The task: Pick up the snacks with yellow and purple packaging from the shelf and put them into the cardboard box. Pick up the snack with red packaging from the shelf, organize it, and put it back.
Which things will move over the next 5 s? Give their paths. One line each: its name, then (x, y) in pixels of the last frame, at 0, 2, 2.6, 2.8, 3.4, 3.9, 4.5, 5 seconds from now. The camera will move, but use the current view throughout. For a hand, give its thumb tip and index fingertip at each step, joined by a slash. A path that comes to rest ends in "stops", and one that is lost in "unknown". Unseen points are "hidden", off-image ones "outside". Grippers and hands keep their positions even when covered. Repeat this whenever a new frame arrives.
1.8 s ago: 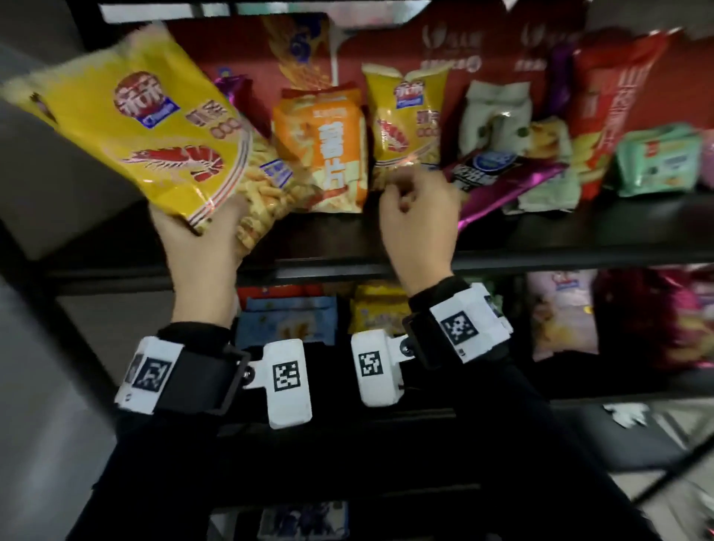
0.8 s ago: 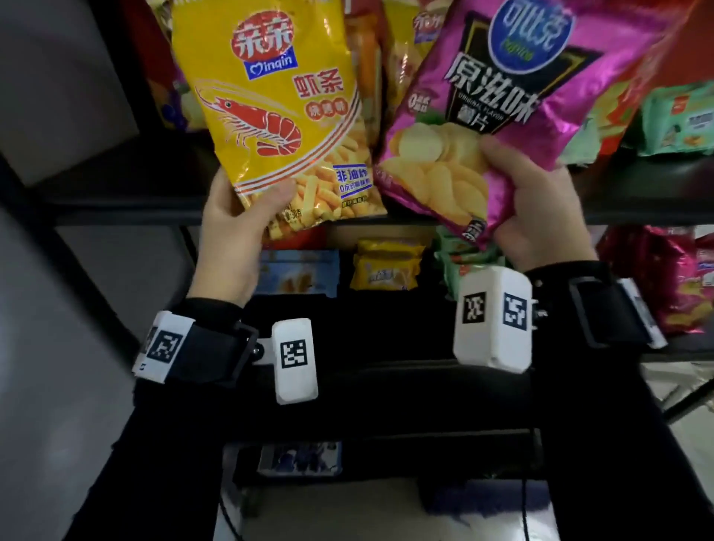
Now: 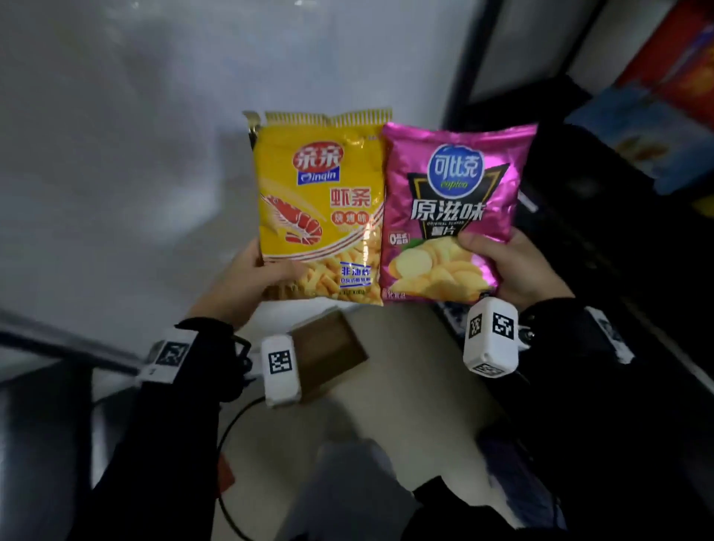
yellow shrimp snack bag: (321, 209) hidden (308, 358) (308, 358) hidden hidden hidden hidden
purple potato chip bag: (448, 212) hidden (334, 340) stops

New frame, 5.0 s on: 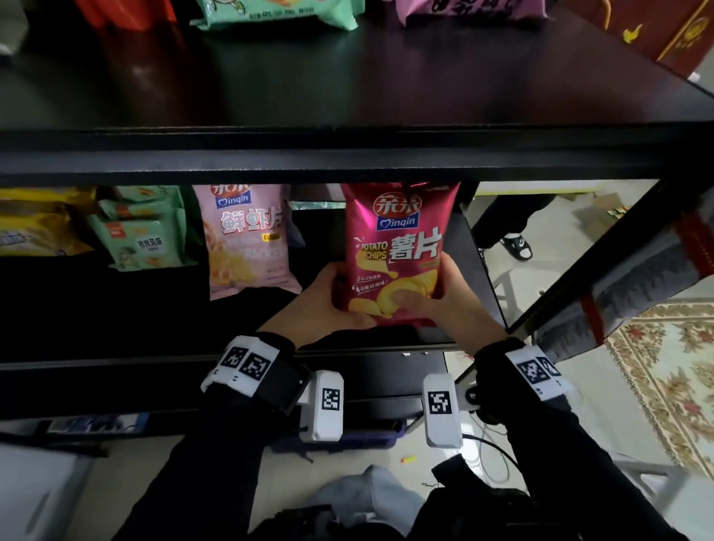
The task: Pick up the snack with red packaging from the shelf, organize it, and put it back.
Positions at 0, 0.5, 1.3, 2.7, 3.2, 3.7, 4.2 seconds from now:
red potato chip bag: (396, 252) (378, 268) (375, 273) (380, 235) (321, 250) (332, 272) (356, 294)
left hand: (377, 319)/(358, 266) (373, 309)/(362, 253) (363, 239)/(357, 224) (361, 290)/(318, 235) (315, 259)/(332, 254) (329, 286)/(305, 263) (351, 308)/(329, 266)
right hand: (392, 298)/(409, 251) (380, 280)/(389, 244) (389, 233)/(390, 214) (373, 294)/(400, 247) (349, 281)/(345, 248) (332, 316)/(344, 263) (365, 284)/(369, 260)

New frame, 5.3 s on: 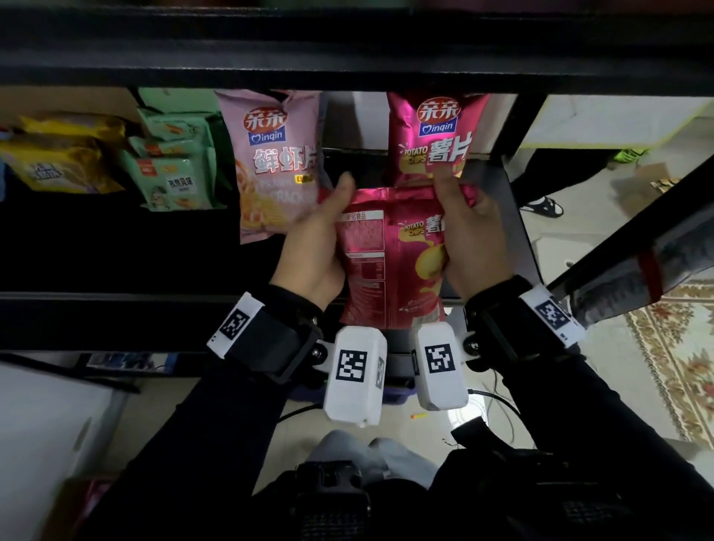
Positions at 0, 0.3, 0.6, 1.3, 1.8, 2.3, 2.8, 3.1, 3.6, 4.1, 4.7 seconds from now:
red potato chip bag: (394, 257) (391, 255) (365, 245) (365, 236) (367, 247) (400, 212) (397, 246) (393, 272) (389, 279) (358, 247) (344, 256)
left hand: (360, 182)/(378, 189) (364, 174)/(374, 184) (367, 231)/(363, 219) (355, 295)/(330, 218) (341, 314)/(331, 228) (379, 253)/(348, 177) (380, 174)/(379, 175) (383, 208)/(381, 211) (348, 210)/(378, 222) (353, 241)/(346, 226) (341, 267)/(307, 207)
right hand: (433, 168)/(415, 183) (435, 168)/(415, 179) (395, 185)/(375, 194) (382, 285)/(398, 243) (406, 315)/(393, 241) (450, 257)/(433, 193) (423, 194)/(419, 174) (402, 220)/(392, 215) (420, 212)/(391, 224) (382, 248)/(373, 242) (378, 271)/(374, 227)

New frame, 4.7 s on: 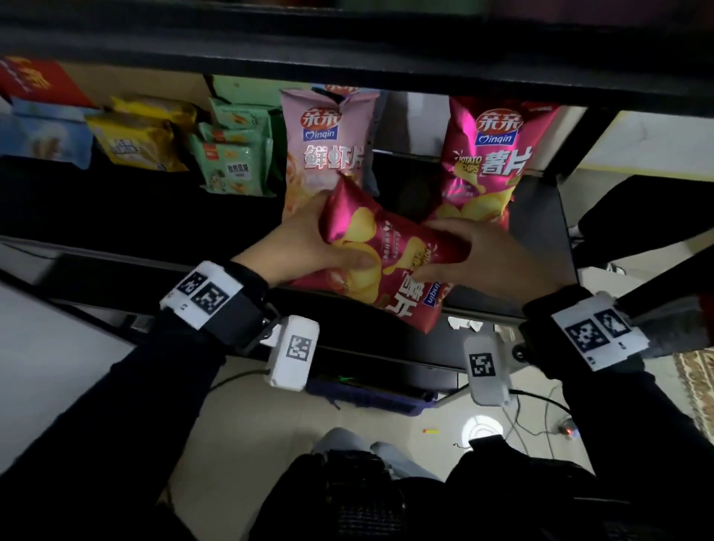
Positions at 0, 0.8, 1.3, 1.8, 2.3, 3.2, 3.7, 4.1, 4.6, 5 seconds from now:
red potato chip bag: (382, 254) (233, 212) (235, 223) stops
red potato chip bag: (489, 165) (489, 165) (493, 167) (489, 210) (473, 223) (479, 250) (481, 270) (480, 269) (473, 249) (483, 240)
left hand: (378, 264)/(352, 203) (229, 228)/(232, 244) (348, 206)/(334, 185) (457, 282)/(421, 212) (454, 225)/(445, 211) (441, 203)/(438, 197) (449, 228)/(441, 211) (431, 205)/(436, 207) (454, 211)/(459, 213) (451, 225)/(441, 214)
right hand: (414, 273)/(415, 230) (437, 279)/(428, 267) (463, 195)/(541, 177) (456, 246)/(464, 229) (450, 266)/(457, 238) (463, 220)/(474, 201) (474, 226)/(477, 216) (496, 208)/(481, 207) (516, 189)/(478, 188) (479, 218)/(456, 227)

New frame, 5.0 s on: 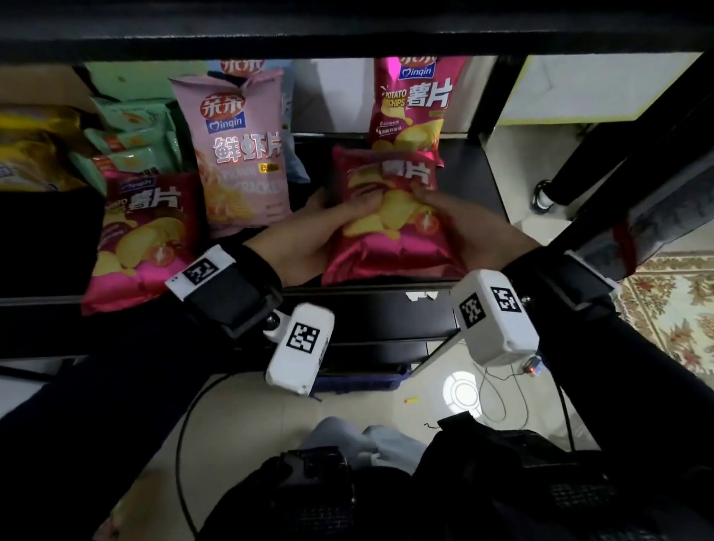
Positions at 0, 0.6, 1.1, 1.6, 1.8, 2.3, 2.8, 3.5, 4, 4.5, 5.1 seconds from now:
red potato chip bag: (393, 215) (399, 209) (401, 199) (417, 221) (412, 230) (412, 237) (397, 217) (386, 223) (379, 249) (355, 191) (128, 180)
left hand: (379, 201)/(371, 191) (373, 269)/(362, 206) (373, 259)/(358, 162) (394, 178)/(393, 154) (387, 176)/(392, 171) (358, 169)/(384, 180) (415, 199)/(377, 162) (384, 234)/(395, 230) (340, 217)/(363, 216) (346, 215)/(326, 185) (106, 180)/(93, 189)
right hand: (408, 189)/(387, 203) (417, 280)/(397, 235) (450, 225)/(411, 232) (444, 162)/(440, 146) (445, 169)/(440, 158) (465, 159)/(430, 166) (467, 151)/(432, 159) (397, 225)/(379, 228) (418, 225)/(404, 204) (364, 212)/(368, 188) (336, 252)/(335, 230)

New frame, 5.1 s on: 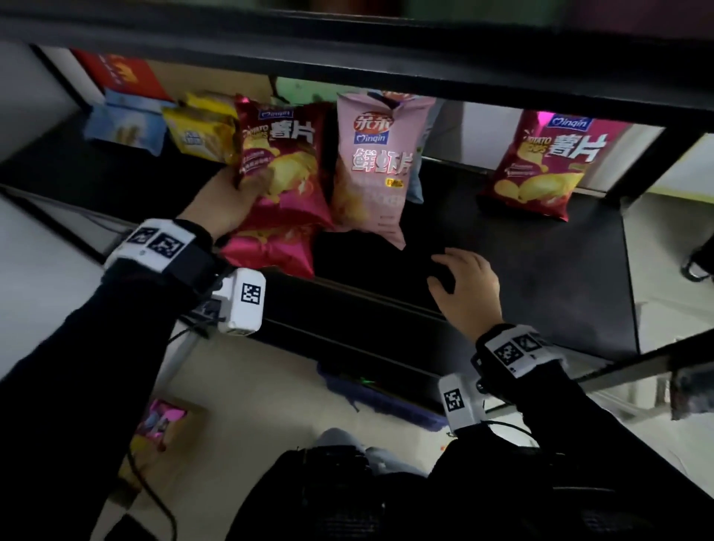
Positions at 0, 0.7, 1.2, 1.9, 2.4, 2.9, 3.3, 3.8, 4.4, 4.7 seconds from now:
red potato chip bag: (552, 162) (552, 162) (546, 163) (541, 172) (582, 225) (562, 223) (549, 228) (561, 232) (567, 232) (557, 245)
left hand: (270, 165)/(255, 169) (428, 237)/(443, 226) (450, 275)/(465, 271) (450, 275)/(462, 265) (514, 299)/(515, 273) (468, 313)/(490, 271) (491, 299)/(498, 249) (507, 272)/(503, 229) (516, 226)/(511, 190) (523, 211)/(523, 197)
right hand: (430, 275)/(434, 254) (546, 190)/(594, 189) (525, 207)/(536, 204) (507, 206)/(516, 204) (531, 256)/(539, 248) (523, 251)/(533, 244) (513, 260)/(522, 245) (526, 248)/(532, 227) (518, 232)/(540, 196) (528, 221)/(535, 203)

